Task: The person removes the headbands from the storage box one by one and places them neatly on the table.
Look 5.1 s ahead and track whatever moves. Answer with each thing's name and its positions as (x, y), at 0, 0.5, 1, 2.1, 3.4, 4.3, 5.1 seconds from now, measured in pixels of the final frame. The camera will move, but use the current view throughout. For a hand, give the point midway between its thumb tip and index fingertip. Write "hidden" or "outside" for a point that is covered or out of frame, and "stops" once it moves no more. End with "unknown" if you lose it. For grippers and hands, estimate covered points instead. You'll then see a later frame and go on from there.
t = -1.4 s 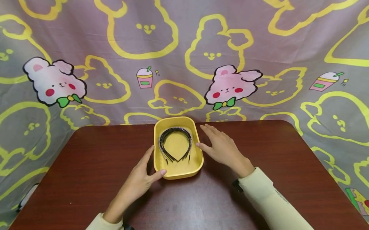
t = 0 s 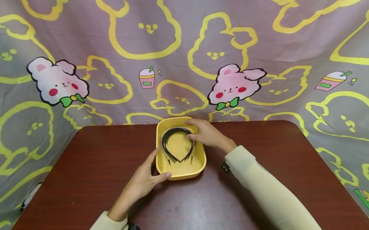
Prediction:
right hand: (185, 130) (178, 129) (175, 129) (172, 131) (173, 131) (173, 129) (173, 127)

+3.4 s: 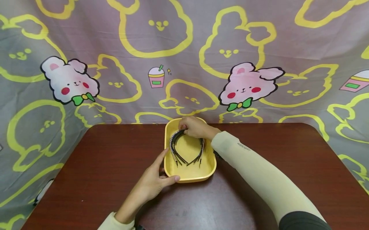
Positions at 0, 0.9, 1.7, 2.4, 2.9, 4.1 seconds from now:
black toothed headband with blue beads: (187, 147) (187, 146) (187, 145) (186, 141) (186, 140) (186, 137)
right hand: (182, 132) (182, 130) (182, 128) (184, 124) (185, 122) (185, 117)

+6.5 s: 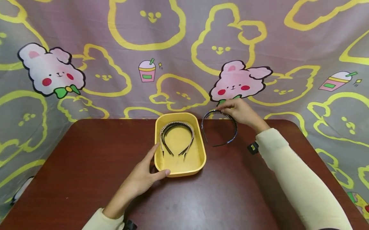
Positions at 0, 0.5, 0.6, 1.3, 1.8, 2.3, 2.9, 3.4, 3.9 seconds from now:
black toothed headband with blue beads: (219, 128) (221, 128) (221, 129) (222, 133) stops
right hand: (219, 110) (218, 111) (218, 112) (218, 116) (218, 120) stops

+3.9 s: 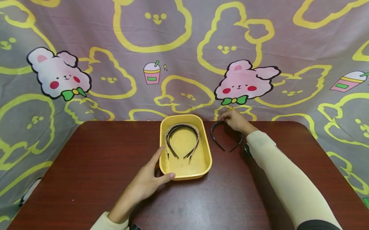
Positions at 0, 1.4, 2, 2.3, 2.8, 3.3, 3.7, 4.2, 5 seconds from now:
right hand: (222, 120) (218, 116) (215, 115) (212, 116) (204, 119) (198, 121) (194, 121) (191, 121) (187, 122)

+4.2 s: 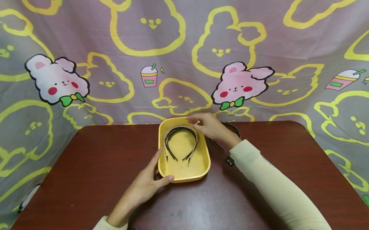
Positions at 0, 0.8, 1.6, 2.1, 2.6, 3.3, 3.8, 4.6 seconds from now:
right hand: (189, 123) (185, 124) (181, 126) stops

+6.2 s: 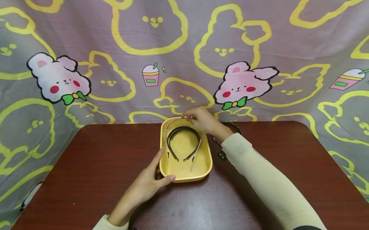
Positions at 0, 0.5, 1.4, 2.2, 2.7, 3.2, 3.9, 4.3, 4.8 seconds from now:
pink beaded headband: (183, 138) (187, 136) (202, 132) (221, 129) (230, 129) (241, 130) (250, 132) (256, 133) (261, 135)
right hand: (185, 119) (189, 118) (205, 115) (222, 111) (232, 111) (243, 113) (251, 116) (255, 117) (260, 119)

